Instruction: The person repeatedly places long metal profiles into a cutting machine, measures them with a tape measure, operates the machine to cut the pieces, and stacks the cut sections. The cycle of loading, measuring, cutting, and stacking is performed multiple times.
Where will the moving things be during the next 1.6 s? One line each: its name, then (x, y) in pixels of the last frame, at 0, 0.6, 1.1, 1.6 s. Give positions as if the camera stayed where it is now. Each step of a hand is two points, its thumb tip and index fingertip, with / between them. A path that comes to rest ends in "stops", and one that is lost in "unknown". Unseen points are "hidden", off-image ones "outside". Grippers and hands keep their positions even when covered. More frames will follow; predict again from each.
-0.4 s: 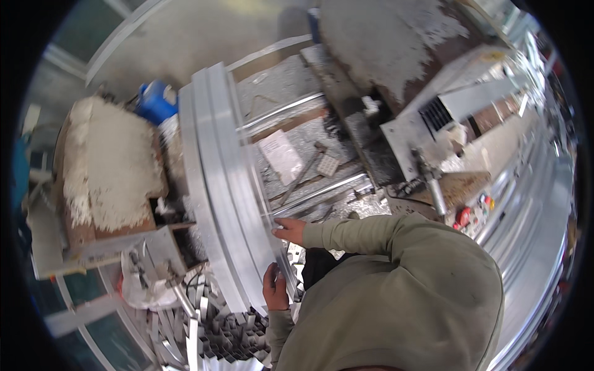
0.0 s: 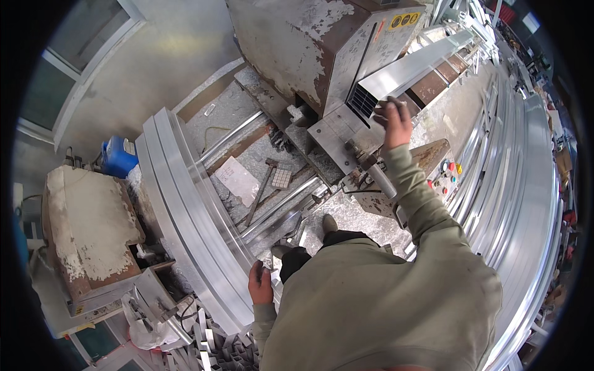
bundle of long aluminum profiles: (415, 68) (419, 66) (370, 98) (317, 144)
left hand: (266, 270)/(258, 261) (278, 292)/(271, 288) (270, 261)/(263, 251) (199, 250)/(213, 237)
right hand: (388, 105)/(384, 99) (404, 75)/(391, 78) (328, 131)/(326, 137) (227, 231)/(225, 229)

